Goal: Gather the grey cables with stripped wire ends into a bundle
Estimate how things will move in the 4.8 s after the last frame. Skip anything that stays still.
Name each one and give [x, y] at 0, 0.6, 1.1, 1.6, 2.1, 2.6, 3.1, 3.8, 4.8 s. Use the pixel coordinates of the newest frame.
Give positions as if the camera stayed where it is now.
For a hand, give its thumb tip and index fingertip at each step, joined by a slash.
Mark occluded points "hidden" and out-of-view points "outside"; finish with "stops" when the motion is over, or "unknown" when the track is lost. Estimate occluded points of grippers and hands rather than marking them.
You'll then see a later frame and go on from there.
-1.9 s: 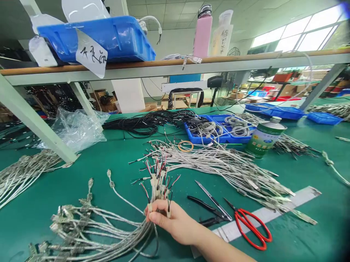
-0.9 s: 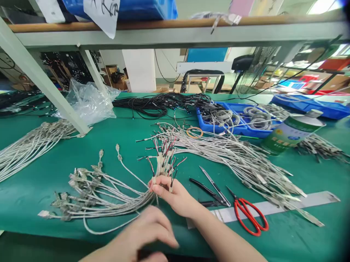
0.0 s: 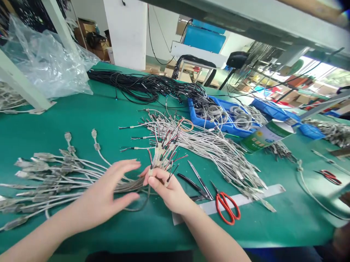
bundle of grey cables with stripped wire ends: [141, 182] [134, 174] [128, 169] [130, 172] [130, 171] [130, 171] [129, 171] [138, 177] [127, 172]
left hand: [132, 192]/[138, 167] [148, 168]/[145, 174] [139, 165]/[137, 173] [142, 169]/[139, 174] [143, 170]/[140, 173] [142, 170]/[139, 173] [142, 168]/[142, 166] [150, 180]/[149, 176] [140, 167]/[138, 175]
right hand: [149, 178]/[145, 188] [159, 164]/[155, 171] [157, 168]/[156, 174] [154, 173]/[157, 177] [152, 174]/[162, 178] [156, 172]/[159, 179] [148, 173]/[139, 185] [147, 176]/[152, 174] [148, 174]/[144, 177]

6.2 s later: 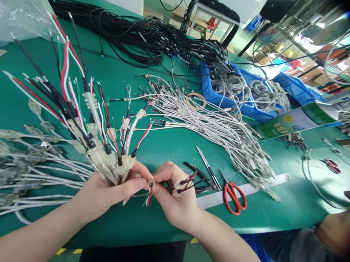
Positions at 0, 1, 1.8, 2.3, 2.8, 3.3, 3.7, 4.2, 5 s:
bundle of grey cables with stripped wire ends: [116, 182] [118, 175] [116, 167] [117, 167] [114, 168] [115, 168] [118, 169] [119, 169] [135, 171]
left hand: [144, 178]/[146, 180] [144, 172]/[143, 177] [143, 163]/[139, 173] [141, 163]/[140, 170] [143, 163]/[143, 170] [144, 165]/[139, 176] [146, 167]/[139, 179] [146, 168]/[142, 176] [150, 175]/[149, 174]
right hand: [147, 183]/[155, 186] [136, 192]/[151, 188] [147, 178]/[143, 179] [148, 176]/[143, 176] [147, 178]/[142, 179] [146, 178]/[138, 186] [147, 178]/[140, 192] [147, 179]/[138, 192] [155, 170]/[152, 161]

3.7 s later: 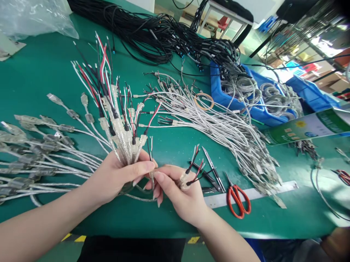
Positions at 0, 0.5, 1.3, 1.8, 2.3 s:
bundle of grey cables with stripped wire ends: [129, 162] [129, 163] [143, 166] [122, 160] [126, 165]
left hand: [155, 163]/[147, 173] [155, 163]/[150, 172] [158, 171]/[157, 170] [146, 152]/[144, 164] [153, 164]/[154, 164]
right hand: [156, 174]/[148, 187] [156, 174]/[146, 186] [163, 166]/[160, 158] [162, 169]/[160, 171] [155, 176]/[157, 178]

